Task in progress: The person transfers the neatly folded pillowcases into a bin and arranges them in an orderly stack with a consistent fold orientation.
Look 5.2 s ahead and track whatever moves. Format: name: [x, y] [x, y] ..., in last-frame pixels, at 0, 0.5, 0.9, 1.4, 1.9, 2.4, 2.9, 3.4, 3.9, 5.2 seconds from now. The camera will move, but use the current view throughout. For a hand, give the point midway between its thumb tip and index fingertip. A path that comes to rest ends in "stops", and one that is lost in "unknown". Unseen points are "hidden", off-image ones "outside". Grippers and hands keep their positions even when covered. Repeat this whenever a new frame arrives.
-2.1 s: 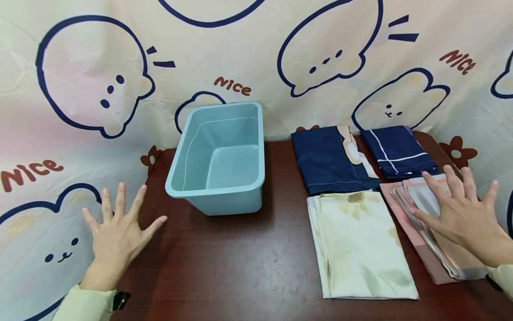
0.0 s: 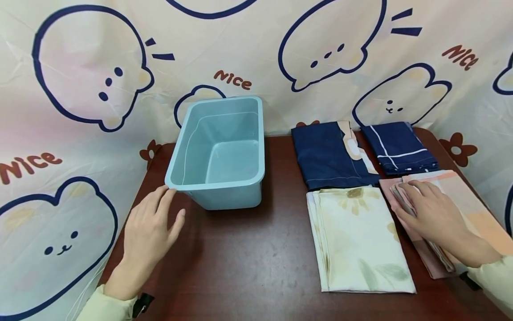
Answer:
left hand: [172, 198] [183, 202] [201, 207] [218, 211] [229, 213] [246, 216] [265, 224] [283, 227] [307, 227] [327, 227]
right hand: [393, 196] [392, 200] [389, 200] [386, 201] [384, 203] [382, 205] [381, 208] [378, 210] [379, 211] [374, 222]

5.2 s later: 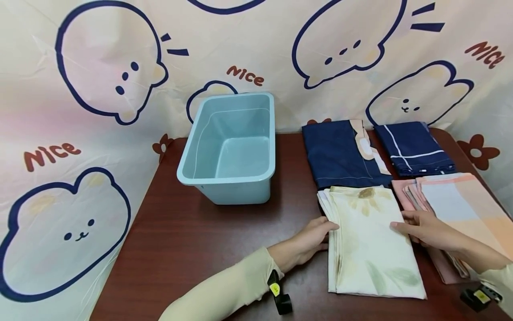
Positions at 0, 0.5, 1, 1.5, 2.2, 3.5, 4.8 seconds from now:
white floral folded pillowcase: [370, 241] [370, 240] [370, 242] [369, 240] [360, 232] [348, 210] [340, 190]
left hand: [336, 226] [333, 224] [331, 226] [330, 224] [321, 217] [307, 192] [298, 172]
right hand: [385, 223] [389, 217] [388, 216] [386, 217] [379, 212] [371, 188] [365, 169]

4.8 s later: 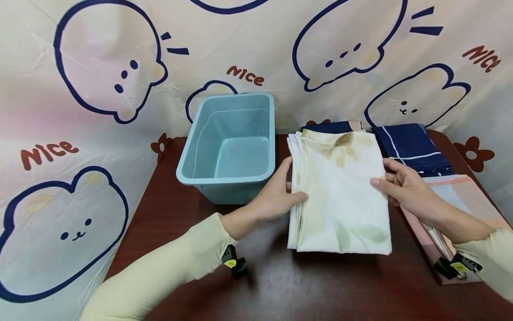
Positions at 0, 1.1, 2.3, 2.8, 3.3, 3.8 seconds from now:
white floral folded pillowcase: [339, 191] [322, 172] [290, 151] [276, 145] [262, 139] [248, 125]
left hand: [298, 172] [280, 151] [250, 129] [236, 123] [224, 117] [211, 105]
right hand: [364, 170] [351, 152] [322, 131] [306, 126] [292, 118] [278, 104]

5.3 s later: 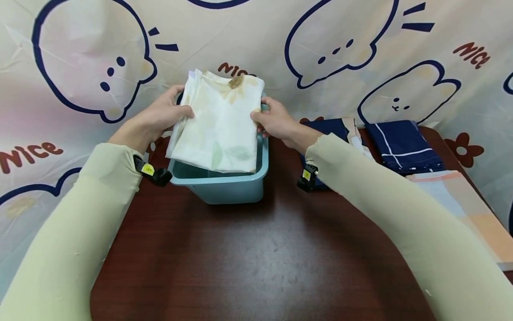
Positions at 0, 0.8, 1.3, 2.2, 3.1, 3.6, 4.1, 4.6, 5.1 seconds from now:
white floral folded pillowcase: [219, 122] [220, 130] [220, 137] [225, 143] [237, 156] stops
left hand: [185, 96] [192, 108] [194, 119] [200, 125] [205, 121] [203, 119] [202, 123] [209, 123] [216, 127]
right hand: [247, 106] [243, 114] [237, 118] [237, 118] [231, 124] [234, 120] [240, 126] [251, 132] [259, 136]

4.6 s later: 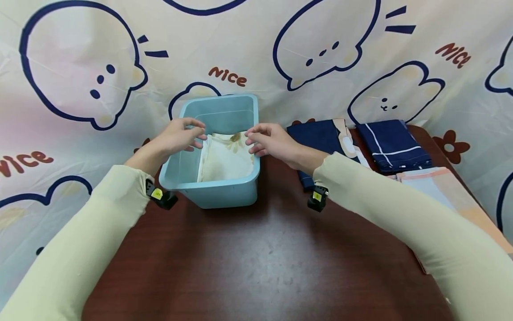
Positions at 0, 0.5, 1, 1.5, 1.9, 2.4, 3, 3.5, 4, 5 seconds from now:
left hand: [200, 128] [207, 131] [212, 135] [218, 142] [224, 148] [239, 161] [258, 174] [269, 186] [276, 199] [306, 186]
right hand: [242, 135] [250, 139] [263, 152] [274, 163] [281, 173] [300, 177] [314, 183] [326, 186] [339, 189] [352, 178]

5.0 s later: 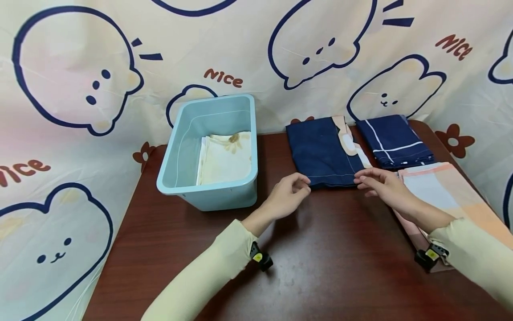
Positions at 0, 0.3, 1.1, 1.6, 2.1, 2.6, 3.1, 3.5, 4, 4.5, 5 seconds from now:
navy folded pillowcase with peach and white print: [328, 152] [328, 152] [328, 152] [327, 152] [329, 156] [331, 160] [333, 163] [333, 164] [337, 166] [340, 167] [343, 169]
left hand: [305, 186] [306, 182] [304, 164] [302, 159] [304, 159] [295, 158] [297, 161] [298, 158] [305, 156] [307, 157] [310, 156]
right hand: [352, 176] [352, 174] [351, 155] [351, 148] [350, 148] [346, 158] [346, 156] [346, 156] [347, 155] [350, 156] [352, 154]

